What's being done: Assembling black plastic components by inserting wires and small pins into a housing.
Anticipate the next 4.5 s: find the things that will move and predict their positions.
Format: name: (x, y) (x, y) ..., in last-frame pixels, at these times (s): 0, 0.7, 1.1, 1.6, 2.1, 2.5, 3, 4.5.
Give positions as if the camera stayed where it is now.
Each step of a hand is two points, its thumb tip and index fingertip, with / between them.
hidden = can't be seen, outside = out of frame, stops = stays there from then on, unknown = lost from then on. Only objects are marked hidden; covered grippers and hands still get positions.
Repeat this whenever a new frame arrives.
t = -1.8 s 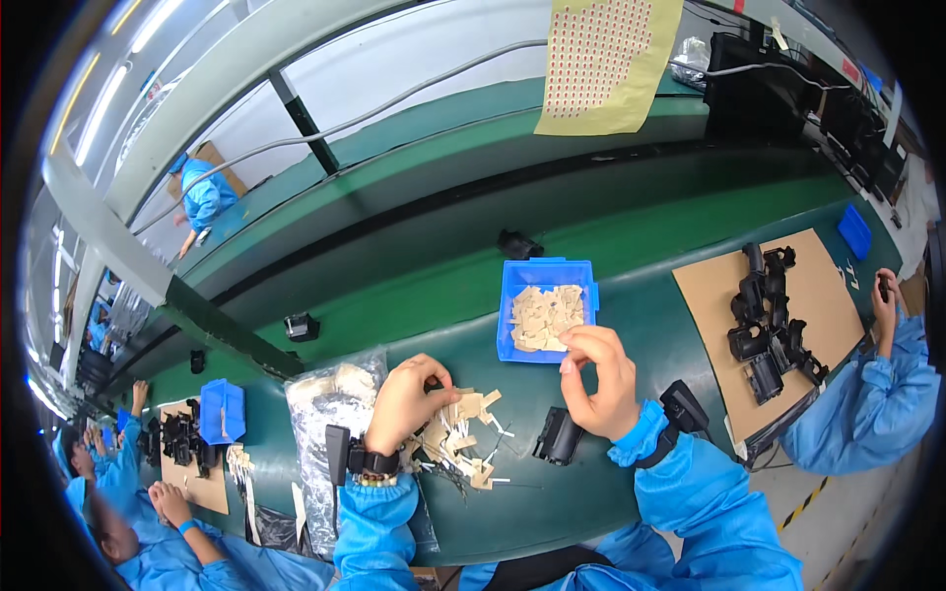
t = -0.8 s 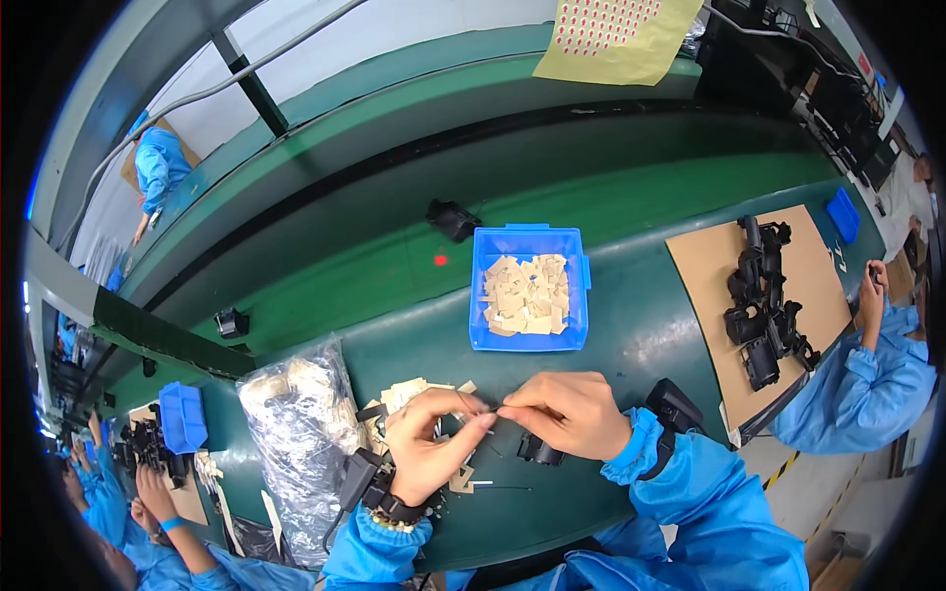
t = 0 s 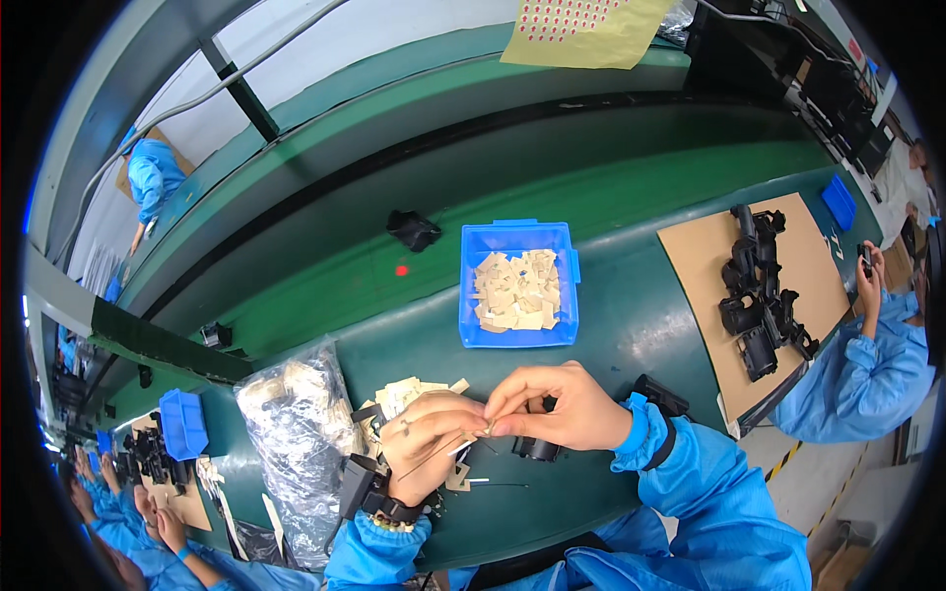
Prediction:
black plastic housing: (537, 446) (537, 446) (537, 446) (538, 443) (526, 375) (511, 387) (511, 396) (485, 380)
flat antenna with thin wire: (475, 436) (471, 399) (459, 389) (452, 390) (485, 423) (491, 417) (491, 414) (472, 393)
beige backing paper: (488, 428) (486, 396) hidden hidden hidden hidden hidden hidden
left hand: (479, 427)/(479, 417) (463, 401)/(461, 393) (453, 387)/(450, 380) (454, 398)/(453, 391) (477, 428)/(469, 425) (492, 423)/(482, 423) (501, 431)/(492, 383) (494, 418)/(476, 372)
right hand: (496, 428)/(487, 405) (502, 399)/(503, 386) (544, 362)/(537, 325) (556, 462)/(529, 412) (524, 391)/(508, 355) (517, 382)/(497, 360) (522, 393)/(499, 362) (506, 403)/(517, 400)

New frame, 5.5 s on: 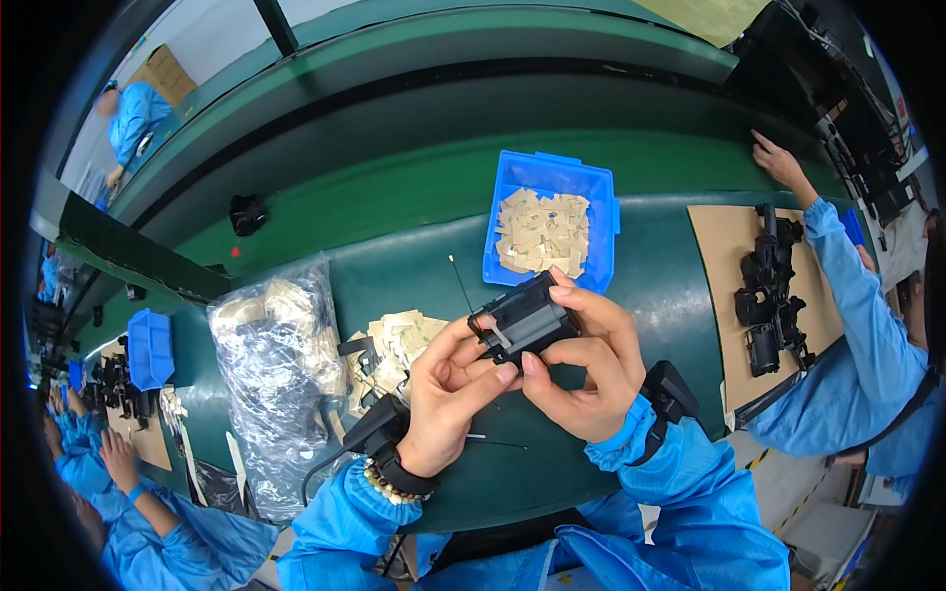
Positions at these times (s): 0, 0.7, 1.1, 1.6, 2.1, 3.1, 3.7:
black plastic housing: (526, 318) (525, 319) (522, 319) (519, 319) (514, 317) (522, 317) (495, 314)
flat antenna with thin wire: (489, 338) (488, 339) (487, 340) (484, 339) (482, 338) (486, 322) (471, 302)
left hand: (506, 371)/(494, 313) (507, 371)/(494, 316) (507, 373)/(494, 317) (506, 370)/(489, 319) (504, 369)/(486, 321) (498, 353)/(487, 304) (453, 326)/(460, 284)

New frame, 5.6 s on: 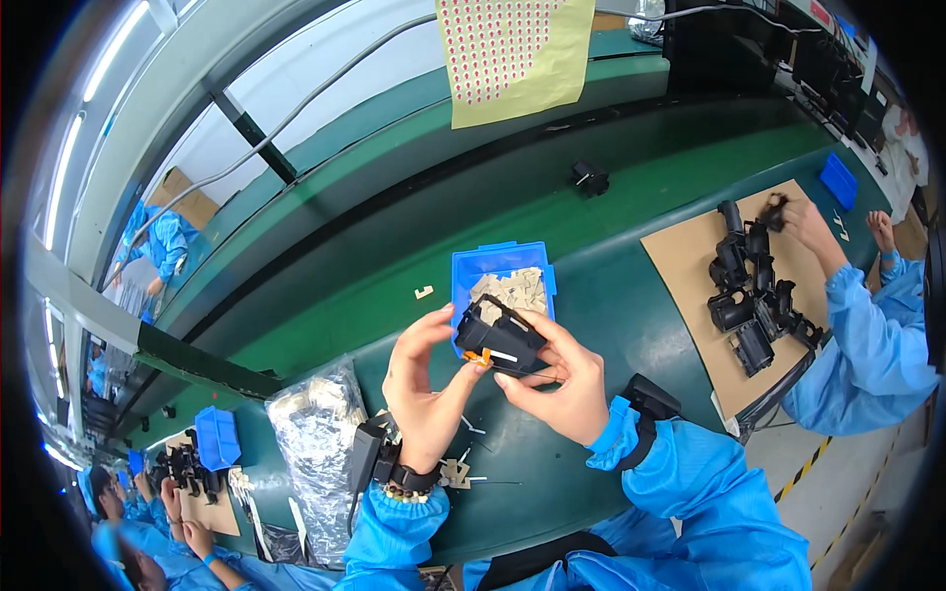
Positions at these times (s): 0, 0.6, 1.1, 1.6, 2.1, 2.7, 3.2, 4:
black plastic housing: (500, 337) (465, 362) (448, 373) (442, 384) (435, 390) (436, 391) (450, 380) (469, 387)
flat antenna with thin wire: (479, 356) (470, 367) (452, 373) (453, 386) (450, 393) (449, 393) (468, 390) (481, 400)
left hand: (479, 361)/(459, 333) (463, 378)/(453, 364) (455, 390)/(436, 370) (442, 406)/(432, 383) (442, 407)/(430, 391) (443, 396)/(430, 391) (470, 412)/(449, 383) (482, 421)/(468, 399)
right hand: (505, 379)/(520, 306) (497, 405)/(502, 334) (489, 418)/(487, 345) (488, 427)/(479, 357) (487, 429)/(477, 361) (486, 427)/(474, 364) (490, 413)/(487, 355) (493, 411)/(487, 373)

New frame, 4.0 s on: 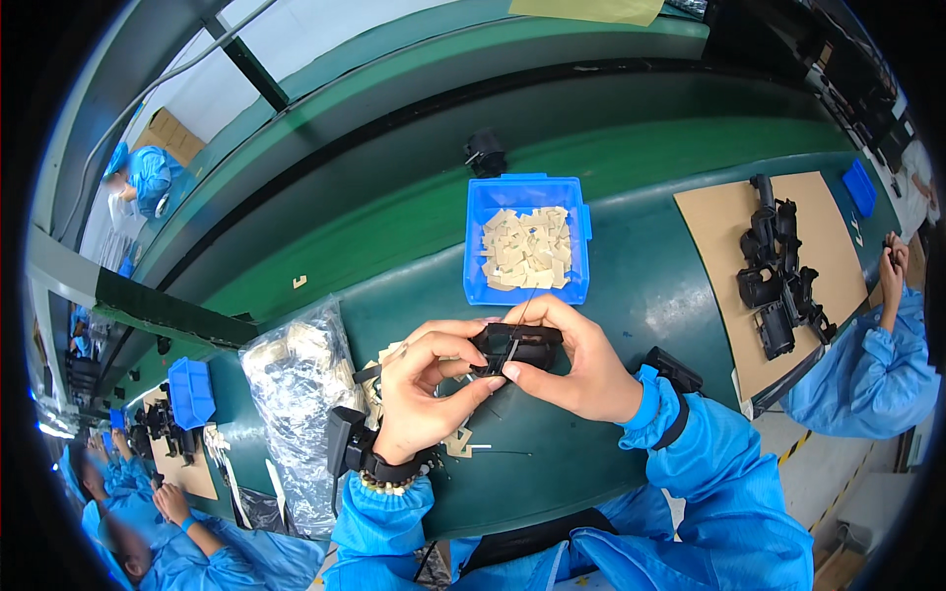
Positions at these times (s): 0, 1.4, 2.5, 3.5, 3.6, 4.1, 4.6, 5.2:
black plastic housing: (516, 349) (308, 241) (211, 296) stops
black plastic housing: hidden hidden (765, 217) (539, 398) stops
flat antenna with thin wire: hidden hidden hidden (435, 399) (434, 399) (432, 393) (493, 386) (479, 386)
left hand: (495, 381)/(482, 355) (295, 259)/(273, 242) (422, 336)/(424, 309) (434, 406)/(423, 393) (437, 412)/(427, 397) (429, 405)/(417, 400) (488, 385)/(486, 368) (471, 392)/(464, 371)
right hand: (512, 371)/(507, 324) (530, 322)/(522, 303) (760, 220)/(754, 219) (609, 402)/(604, 379) (612, 413)/(608, 386) (559, 419)/(551, 389) (497, 384)/(496, 365) (506, 395)/(501, 379)

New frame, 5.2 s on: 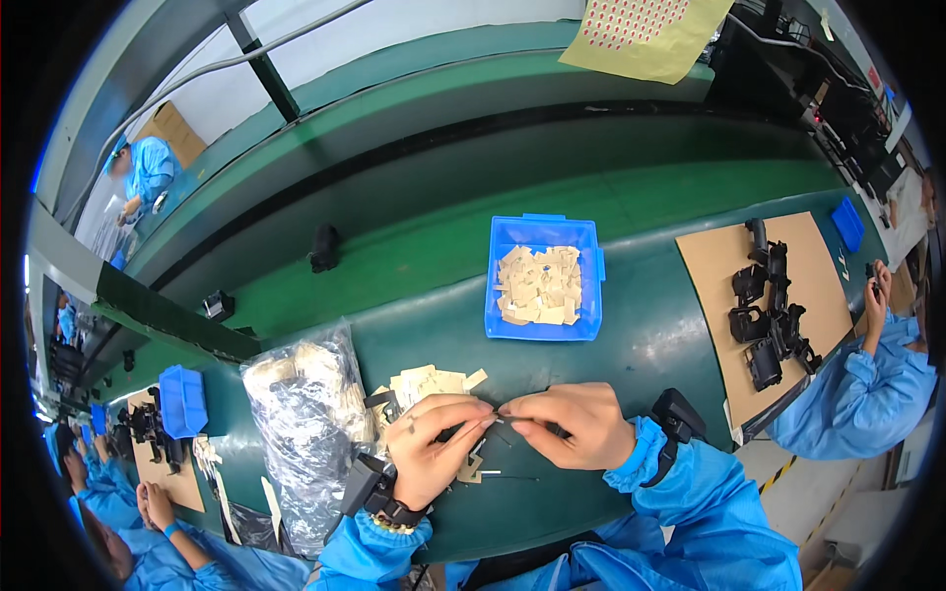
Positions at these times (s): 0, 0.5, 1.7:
flat antenna with thin wire: (495, 417) (500, 437) (502, 392)
left hand: (484, 422)/(480, 402) (489, 442)/(498, 430) (495, 403)/(497, 388)
right hand: (521, 425)/(519, 410) (518, 438)/(506, 409) (633, 343)/(630, 344)

